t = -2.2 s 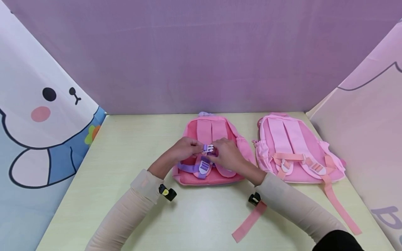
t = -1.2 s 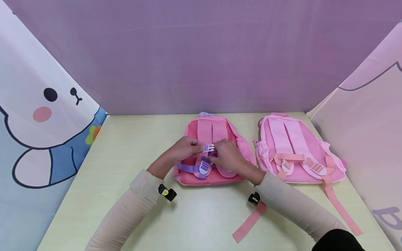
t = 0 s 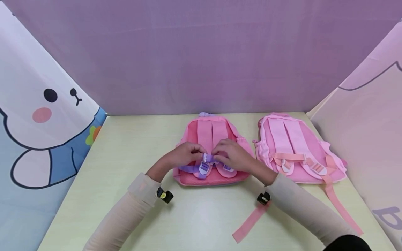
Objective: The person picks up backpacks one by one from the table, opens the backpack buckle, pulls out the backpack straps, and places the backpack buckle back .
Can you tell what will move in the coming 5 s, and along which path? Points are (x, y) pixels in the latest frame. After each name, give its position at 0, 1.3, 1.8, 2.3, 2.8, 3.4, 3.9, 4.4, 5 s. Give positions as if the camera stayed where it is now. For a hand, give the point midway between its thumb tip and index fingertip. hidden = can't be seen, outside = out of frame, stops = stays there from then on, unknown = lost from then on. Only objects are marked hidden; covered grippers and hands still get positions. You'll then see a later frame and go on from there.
coral pink backpack with purple straps: (213, 151) (213, 152) (213, 151) (213, 151) (213, 151) (213, 151) (210, 152) (201, 152) (184, 152)
left hand: (204, 157) (208, 161) (203, 153) (190, 140) (184, 142) (184, 144) (182, 144) (174, 145) (158, 145)
right hand: (212, 158) (217, 170) (218, 158) (228, 140) (236, 140) (237, 142) (232, 143) (224, 144) (209, 145)

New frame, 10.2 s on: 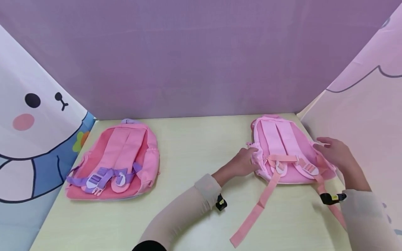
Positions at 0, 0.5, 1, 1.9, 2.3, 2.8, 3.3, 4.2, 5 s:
light pink backpack with peach straps: (286, 151) (286, 151) (285, 150) (279, 151) (272, 152) (261, 153) (250, 154) (227, 156) (216, 157)
left hand: (258, 158) (263, 161) (263, 162) (255, 163) (247, 165) (235, 167) (223, 169) (198, 171) (182, 171)
right hand: (316, 142) (317, 151) (315, 152) (308, 151) (300, 151) (288, 152) (277, 153) (254, 156) (242, 157)

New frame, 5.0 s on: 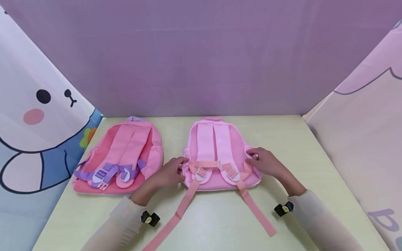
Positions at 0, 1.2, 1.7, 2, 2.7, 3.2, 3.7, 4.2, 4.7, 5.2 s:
left hand: (185, 169) (213, 162) (218, 166) (217, 165) (214, 162) (213, 164) stops
right hand: (245, 156) (224, 161) (218, 168) (218, 168) (220, 166) stops

